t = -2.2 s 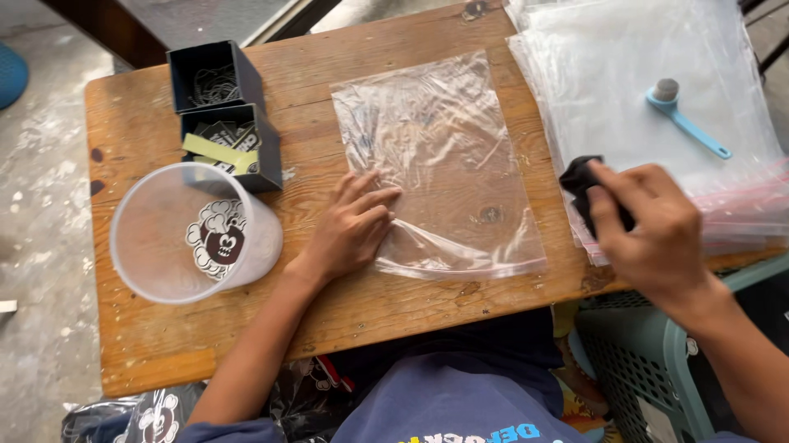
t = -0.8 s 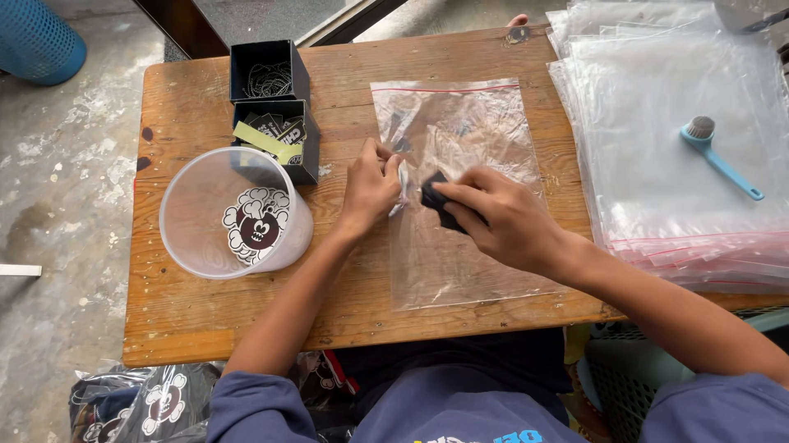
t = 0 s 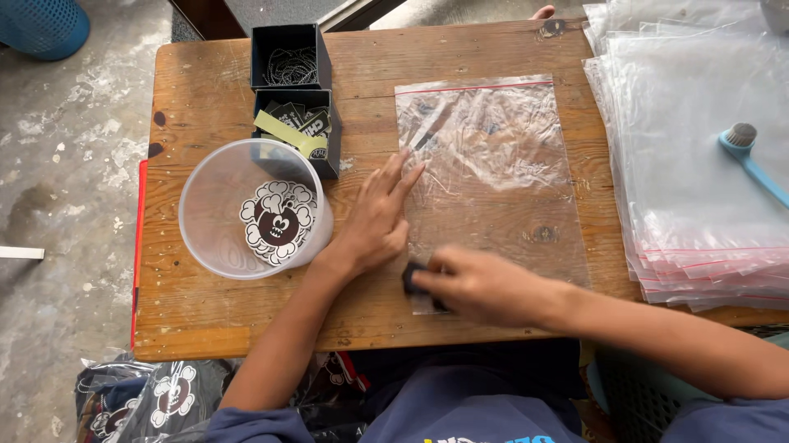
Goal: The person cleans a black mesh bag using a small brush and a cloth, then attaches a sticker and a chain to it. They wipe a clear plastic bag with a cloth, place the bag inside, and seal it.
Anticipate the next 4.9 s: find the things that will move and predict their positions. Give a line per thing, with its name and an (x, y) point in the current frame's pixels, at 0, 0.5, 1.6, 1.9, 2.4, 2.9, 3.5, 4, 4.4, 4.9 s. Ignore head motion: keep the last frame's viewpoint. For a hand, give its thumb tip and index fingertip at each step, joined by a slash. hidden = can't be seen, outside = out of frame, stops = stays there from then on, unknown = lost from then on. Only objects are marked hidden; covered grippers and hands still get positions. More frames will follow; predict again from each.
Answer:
black cloth: (422, 281) (397, 106) (464, 77) (425, 243) (518, 76) (446, 245) (455, 272) (505, 243) (588, 265) (448, 285)
left hand: (397, 221)/(424, 166) (416, 258)/(408, 166) (425, 303)/(408, 188) (420, 300)/(409, 189) (426, 299)/(412, 189) (426, 302)/(412, 191) (427, 304)/(412, 189) (426, 306)/(411, 191) (430, 312)/(414, 193) (413, 205)/(415, 190)
right hand: (434, 293)/(417, 281) (396, 109)/(391, 101) (460, 77)/(456, 66) (438, 246)/(432, 236) (513, 80)/(525, 81) (453, 249)/(448, 237) (463, 260)/(458, 247) (517, 253)/(512, 236) (593, 271)/(590, 254) (455, 292)/(443, 277)

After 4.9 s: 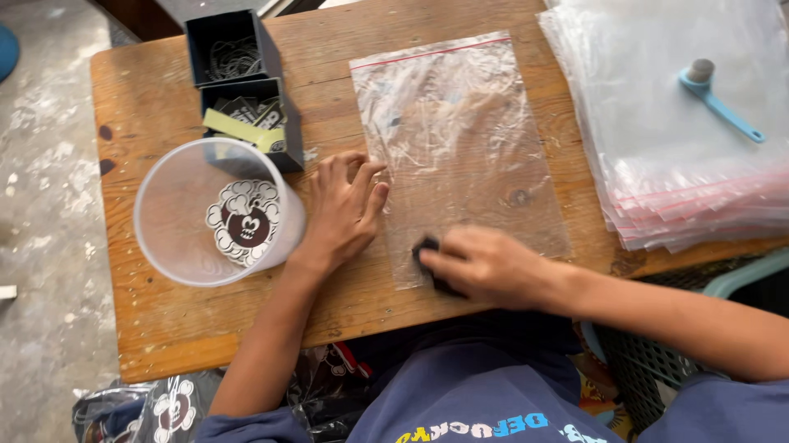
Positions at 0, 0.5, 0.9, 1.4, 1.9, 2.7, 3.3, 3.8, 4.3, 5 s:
clear plastic zip bag: (456, 158) (456, 158) (456, 158) (477, 155) (466, 133) (453, 129) (457, 130) (439, 121) stops
black cloth: (432, 262) (453, 250) (471, 241) (664, 131) (669, 135) stops
black mesh bag with skull tag: outside outside outside outside outside outside outside outside (728, 375) outside
left hand: (384, 187)/(385, 171) (373, 180)/(363, 135) (399, 224)/(413, 174) (452, 209)/(446, 211) (356, 47)/(367, 61) (449, 233)/(445, 228) (415, 237)/(399, 206) (692, 281)/(687, 229) (690, 316)/(686, 305) (778, 318)/(750, 303)
right hand: (437, 268)/(424, 255) (388, 229)/(375, 222) (499, 245)/(470, 233) (650, 162)/(654, 121) (579, 157)/(566, 169) (506, 223)/(501, 200) (563, 193)/(572, 156) outside (744, 384)/(762, 394) outside

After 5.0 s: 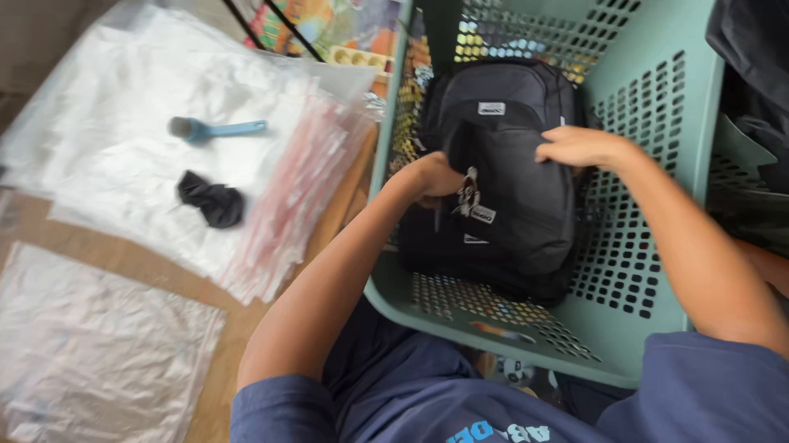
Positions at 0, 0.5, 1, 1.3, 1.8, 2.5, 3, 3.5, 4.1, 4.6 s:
clear plastic zip bag: (105, 351) (105, 351) (105, 351) (105, 351) (105, 351) (99, 350) (113, 337) (100, 347) (54, 353) (77, 342)
black mesh bag with skull tag: (512, 197) (282, 293) outside outside outside (148, 405) (207, 406) (221, 418) (128, 425) (125, 428)
left hand: (456, 182)/(447, 179) (58, 392)/(136, 286) (63, 434)/(53, 411) (72, 428)/(58, 414) (58, 416)/(62, 402) outside outside (99, 442)/outside (77, 418)/(76, 431) outside
right hand: (521, 156)/(540, 139) (391, 148)/(391, 162) (159, 368)/(164, 351) (145, 368)/(122, 350) outside/(86, 390) (168, 377)/(157, 331) (240, 387)/(213, 349) (253, 401)/(221, 362) (137, 412)/(131, 331) (145, 332)/(145, 308)

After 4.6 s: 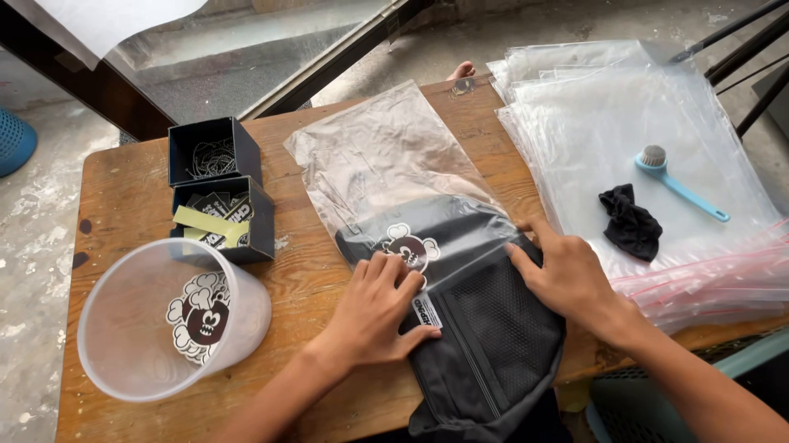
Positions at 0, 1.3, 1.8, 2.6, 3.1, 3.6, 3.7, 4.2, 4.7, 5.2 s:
clear plastic zip bag: (401, 185) (413, 186) (412, 188) (414, 184) (409, 186) (410, 188) (411, 189) (414, 204) (418, 215) (418, 215)
black mesh bag with skull tag: (469, 302) (430, 249) (427, 233) (423, 214) (418, 213) (416, 208) (417, 208) (421, 198) (410, 202) (410, 202)
left hand: (441, 328)/(415, 289) (422, 319)/(402, 274) (390, 340)/(403, 271) (402, 308)/(380, 294) (402, 304)/(379, 294) (371, 299)/(380, 286) (376, 311)/(384, 286) (390, 300)/(387, 299) (397, 353)/(380, 304) (105, 242)/(129, 232)
right hand: (508, 247)/(517, 231) (497, 318)/(503, 251) (491, 298)/(506, 252) (496, 275)/(504, 258) (504, 269)/(502, 264) (495, 269)/(502, 262) (490, 274)/(497, 260) (496, 278)/(491, 279) (508, 310)/(496, 275) (201, 225)/(214, 216)

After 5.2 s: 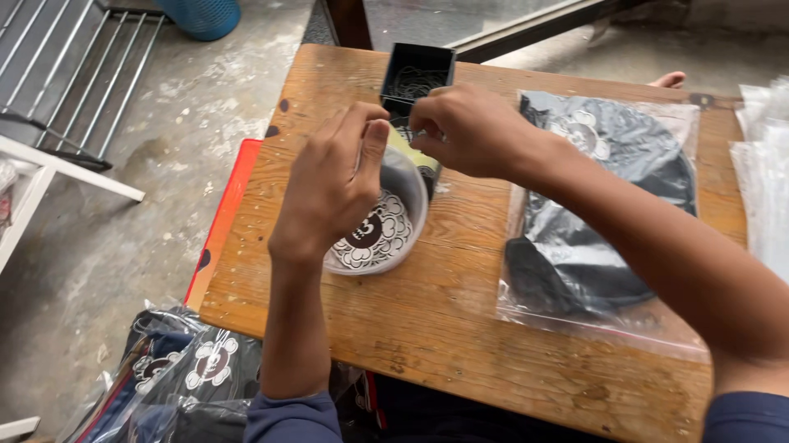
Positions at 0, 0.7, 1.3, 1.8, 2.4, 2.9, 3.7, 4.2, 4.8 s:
clear plastic zip bag: (607, 221) (607, 221) (616, 210) (621, 216) (621, 212) (622, 215) (620, 212) (621, 213) (625, 232)
yellow-backed logo sticker strip: (409, 145) (502, 101) (692, 364) (616, 277) (618, 251) hidden hidden (624, 224) (682, 214)
left hand: (385, 127)/(387, 126) (516, 285)/(516, 269) (601, 303)/(604, 295) (615, 277)/(615, 278) (628, 291)/(627, 295) (631, 291)/(629, 293) (621, 308)/(618, 309) (623, 320)/(619, 315) (594, 338)/(592, 316)
right hand: (413, 145)/(425, 141) (531, 87)/(527, 96) (711, 402)/(717, 385) (612, 297)/(611, 281) (594, 279)/(615, 285) (593, 292)/(614, 315) (584, 272)/(606, 255) (578, 299)/(602, 251) (636, 356)/(648, 347)

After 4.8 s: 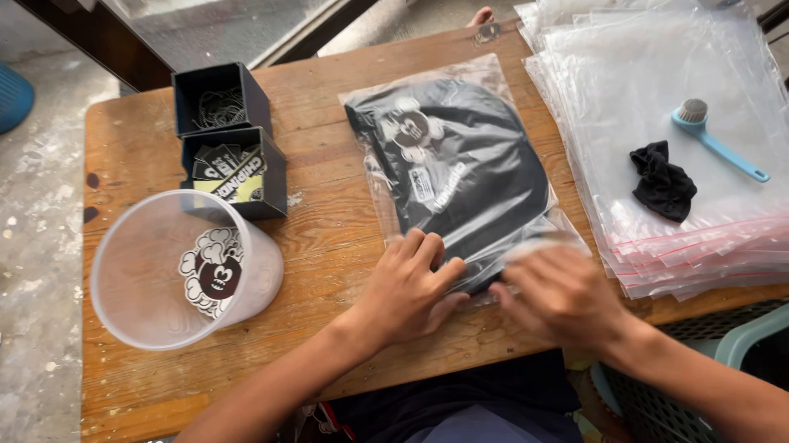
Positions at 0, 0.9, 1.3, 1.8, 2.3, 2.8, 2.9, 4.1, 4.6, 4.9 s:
clear plastic zip bag: (456, 178) (447, 155) (447, 156) (449, 160) (452, 156) stops
left hand: (460, 287)/(450, 269) (431, 266)/(433, 266) (447, 254)/(431, 251) (450, 260)/(442, 251) (452, 262)/(444, 250) stops
right hand: (493, 288)/(500, 276) (561, 256)/(546, 238) (566, 230)/(569, 240) (570, 223)/(574, 236) (563, 231)/(569, 237) (549, 237)/(559, 242) (548, 237)/(558, 243) (534, 243)/(542, 250) (527, 247)/(534, 254) (528, 244)/(533, 253)

